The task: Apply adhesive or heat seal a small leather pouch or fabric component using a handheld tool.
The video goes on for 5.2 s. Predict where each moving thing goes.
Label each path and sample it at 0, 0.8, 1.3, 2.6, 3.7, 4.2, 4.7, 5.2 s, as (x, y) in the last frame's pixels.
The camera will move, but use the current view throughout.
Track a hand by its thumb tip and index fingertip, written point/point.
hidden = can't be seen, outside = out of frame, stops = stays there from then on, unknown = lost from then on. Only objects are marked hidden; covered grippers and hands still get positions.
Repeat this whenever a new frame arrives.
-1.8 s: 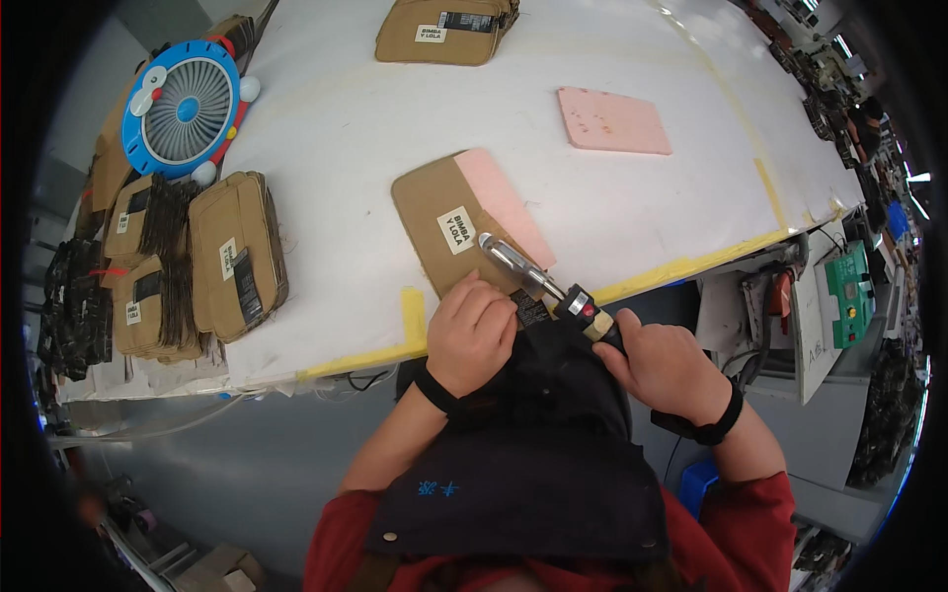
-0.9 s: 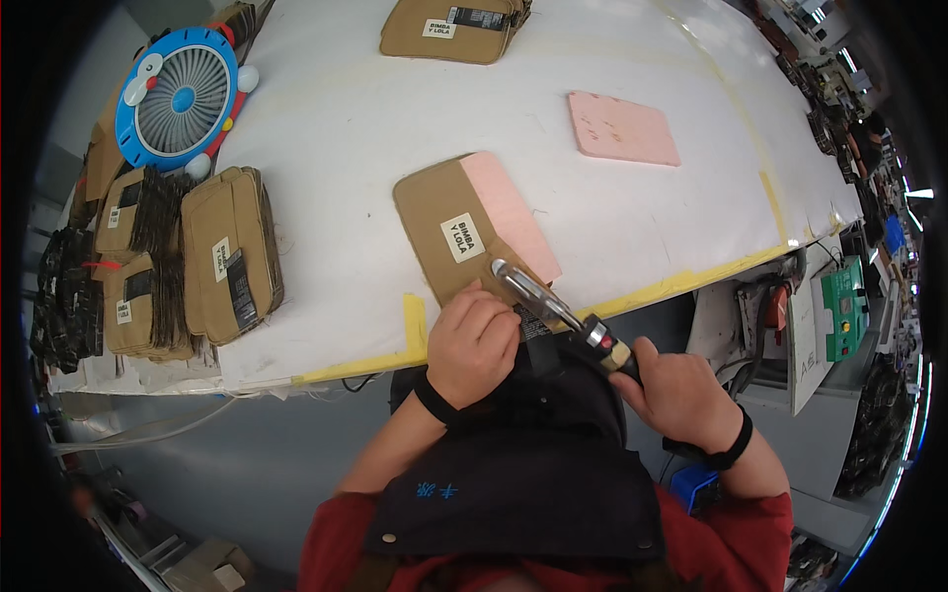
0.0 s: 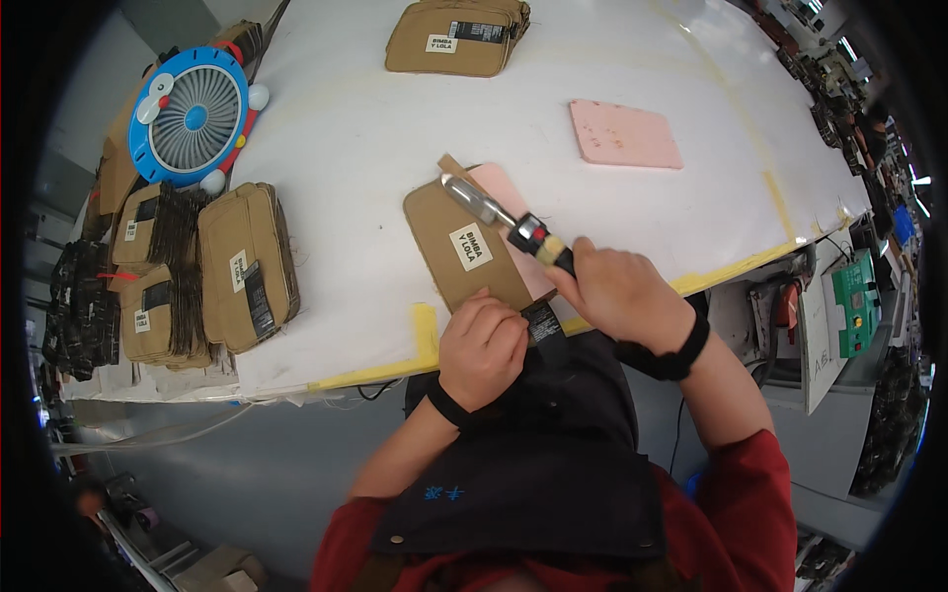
handheld heat tool with black handle: (530, 235) (508, 202) (606, 171) (616, 185) stops
large pink insert board: (507, 192) (507, 192) (507, 192) (524, 215) (518, 245) (532, 238) (531, 235) (518, 234)
tan labelled fabric pouch: (462, 249) (462, 245) (468, 250) (236, 257) stops
tan labelled fabric pouch: (449, 40) (449, 40) (449, 40) (449, 40) (439, 91) (445, 108) (421, 106) (408, 120)
stack of tan fabric pouches: (458, 34) (458, 34) (458, 34) (458, 34) (437, 72) (460, 85) (446, 81) (446, 81)
left hand: (515, 325)/(519, 326) (516, 324)/(517, 321) (461, 311)/(457, 287) (325, 136)/(322, 104) (487, 44)/(474, 45) (452, 59)/(435, 35) (402, 132)/(351, 116) (362, 128)/(343, 134)
right hand: (553, 275)/(588, 272) (526, 244)/(559, 262) (606, 214)/(617, 188) (559, 223)/(562, 220) (551, 272)/(564, 260) (562, 253)/(571, 242) (561, 246)/(570, 240) (553, 243)/(564, 238)

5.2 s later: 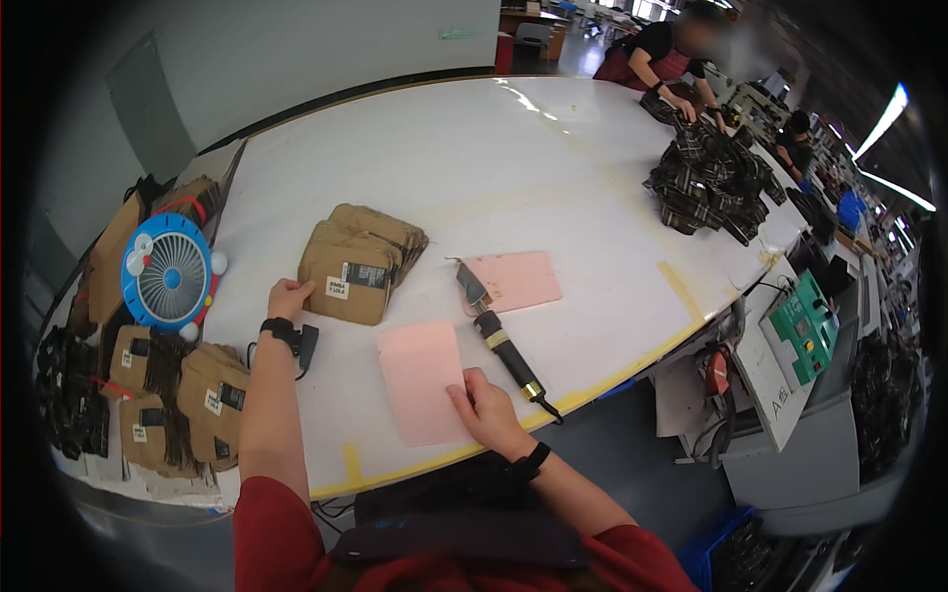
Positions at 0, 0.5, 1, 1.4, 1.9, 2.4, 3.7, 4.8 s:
handheld heat tool with black handle: (493, 334) (493, 334) (493, 334) (493, 334) (493, 334) (493, 334) (464, 383) (449, 401)
large pink insert board: (424, 382) (436, 373) (423, 331) (409, 356) (422, 378) (432, 377) (400, 361) (400, 361)
tan labelled fabric pouch: (347, 280) (325, 314) (375, 413) (370, 428) (369, 409) (384, 398) (396, 390) (390, 388)
left hand: (312, 286)/(297, 289) (261, 308)/(260, 307) (327, 370)/(327, 367) (316, 374)/(320, 372) (322, 345)/(326, 347) (342, 374)/(363, 358) (413, 485)/(398, 456) (439, 456)/(449, 443)
right hand: (452, 387)/(463, 380) (469, 378)/(471, 373) (451, 332)/(455, 328) (447, 359)/(444, 354) (460, 382)/(456, 375) (466, 371)/(465, 342) (493, 407)/(492, 383) (469, 434)/(495, 428)

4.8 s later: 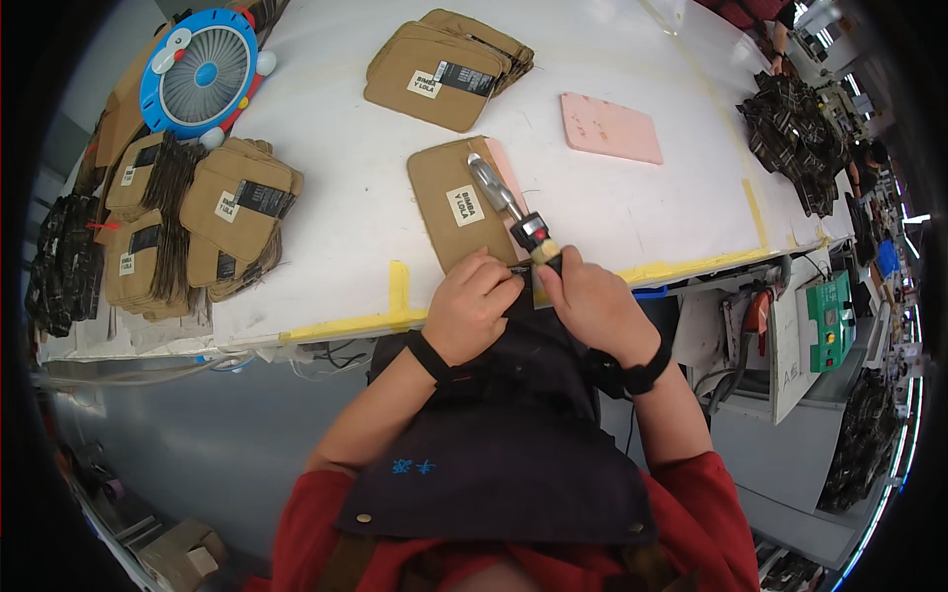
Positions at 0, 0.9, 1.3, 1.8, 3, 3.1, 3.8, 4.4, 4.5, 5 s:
handheld heat tool with black handle: (530, 232) (541, 231) (509, 199) (530, 259) (517, 190) (522, 201) (512, 183) (527, 219) (512, 186) (527, 243)
right hand: (543, 278)/(570, 278) (556, 262)/(584, 264) (521, 239)/(554, 244) (536, 304)/(565, 304) (534, 233)/(562, 238) (538, 240)/(565, 244) (522, 220)/(555, 227) (537, 258)/(568, 260) (522, 228)/(553, 234) (530, 283)/(559, 284)

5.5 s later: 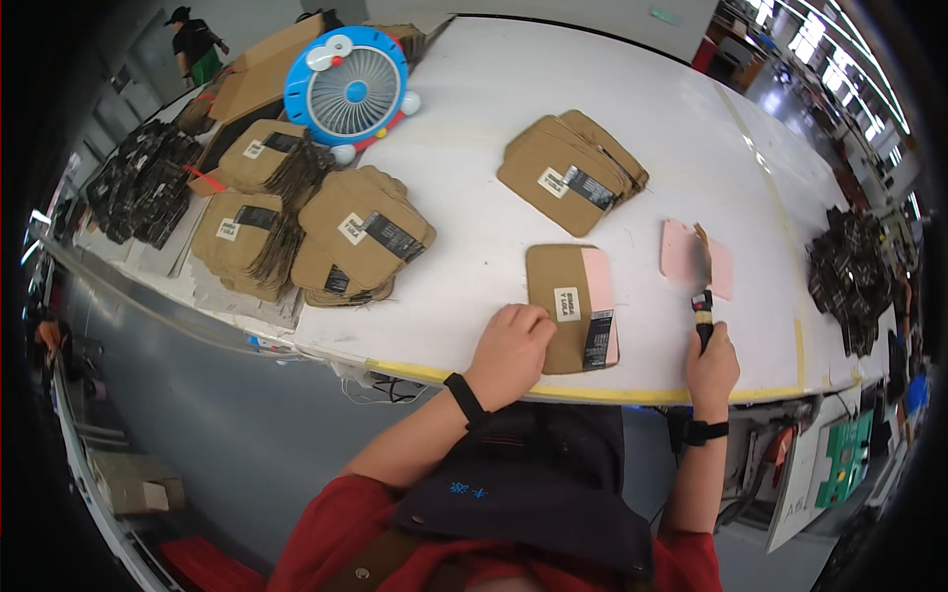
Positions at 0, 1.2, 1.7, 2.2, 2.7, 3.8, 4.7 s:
large pink insert board: (600, 289) (591, 284) (568, 294) (566, 295) (580, 292) (590, 307) (555, 291)
tan labelled fabric pouch: (564, 306) (371, 226) (349, 232) (321, 235) stops
tan labelled fabric pouch: (557, 179) (557, 179) (557, 179) (557, 179) (552, 178) (534, 306) (521, 300)
left hand: (539, 342)/(549, 328) (328, 227)/(330, 227) (328, 223)/(318, 217) (302, 217)/(293, 193) (526, 234)/(540, 209) (503, 358)/(499, 305) (536, 347)/(513, 293)
right hand: (695, 339)/(713, 332) (615, 316)/(609, 316) (591, 328)/(592, 330) (591, 330)/(592, 331) (611, 318)/(606, 317) (603, 334)/(607, 328) (554, 333)/(571, 316)

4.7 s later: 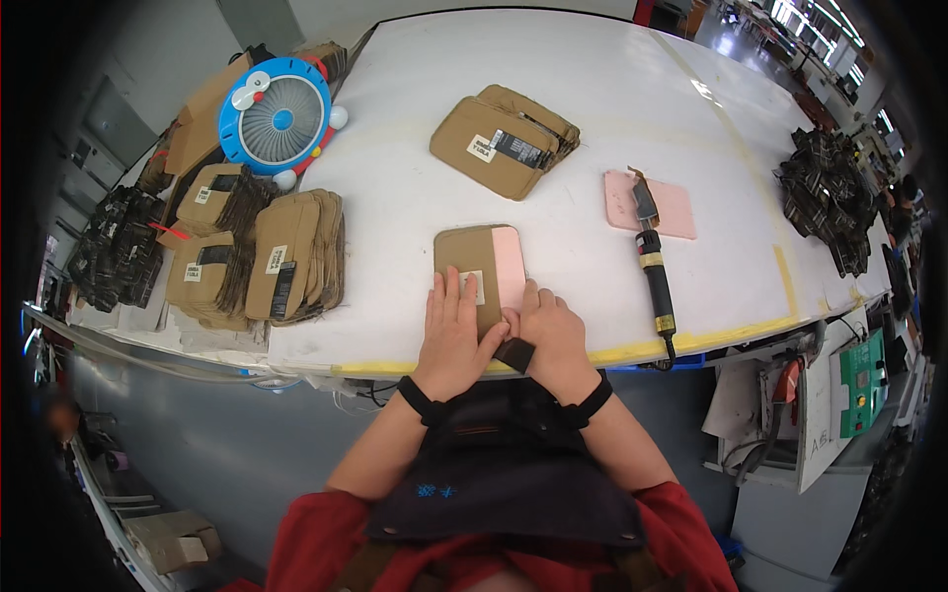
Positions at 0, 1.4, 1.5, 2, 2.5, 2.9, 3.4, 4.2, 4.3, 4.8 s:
handheld heat tool with black handle: (650, 252) (546, 310) (544, 279) (558, 261) (564, 264) (568, 249) (565, 245) (574, 251) stops
large pink insert board: (508, 266) (550, 272) stops
tan labelled fabric pouch: (467, 281) (496, 266) (507, 272) (539, 297) (537, 296) (536, 295) (534, 294) (508, 276) (532, 293) (539, 289)
left hand: (497, 326)/(465, 275) (484, 329)/(498, 317) (489, 317)/(506, 305) (519, 331)/(515, 317) (528, 315)/(520, 300) (520, 322)/(509, 306) (527, 326)/(518, 314) (491, 310)/(494, 298) (519, 324)/(513, 314) (523, 323)/(514, 311)
right hand: (512, 309)/(528, 289) (542, 354)/(559, 352) (536, 321)/(551, 327) (549, 308)/(558, 302) (550, 304)/(559, 297) (554, 298)/(563, 292) (553, 296)/(562, 287) (557, 302)/(569, 294) stops

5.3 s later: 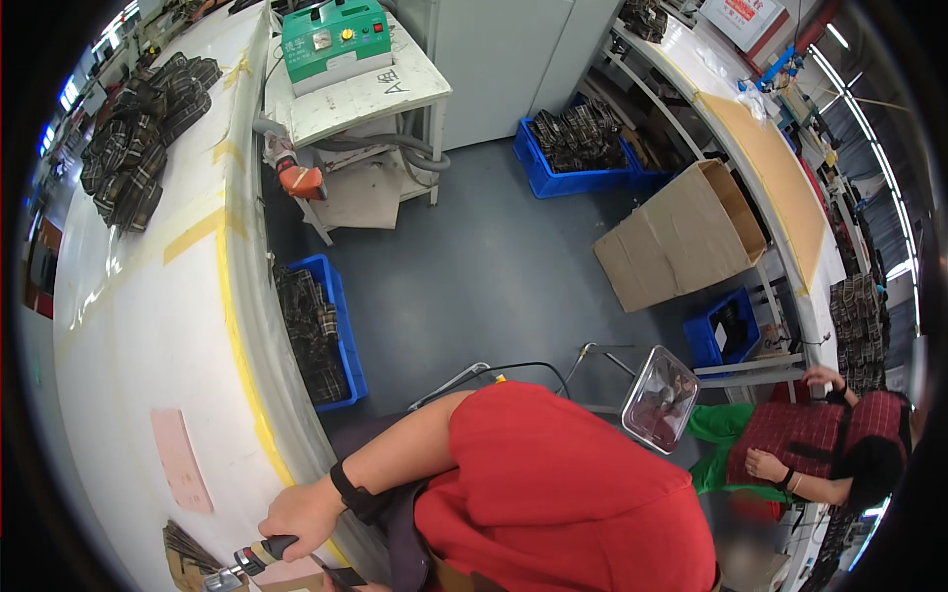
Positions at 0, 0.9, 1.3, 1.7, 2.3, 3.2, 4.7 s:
handheld heat tool with black handle: (252, 559) (292, 557) stops
right hand: (297, 559)/(284, 536) (300, 457)/(292, 441) (599, 221)/(613, 216) (592, 204)/(604, 200) (584, 210)/(605, 201) (557, 263)/(569, 255) (526, 269)/(537, 254)

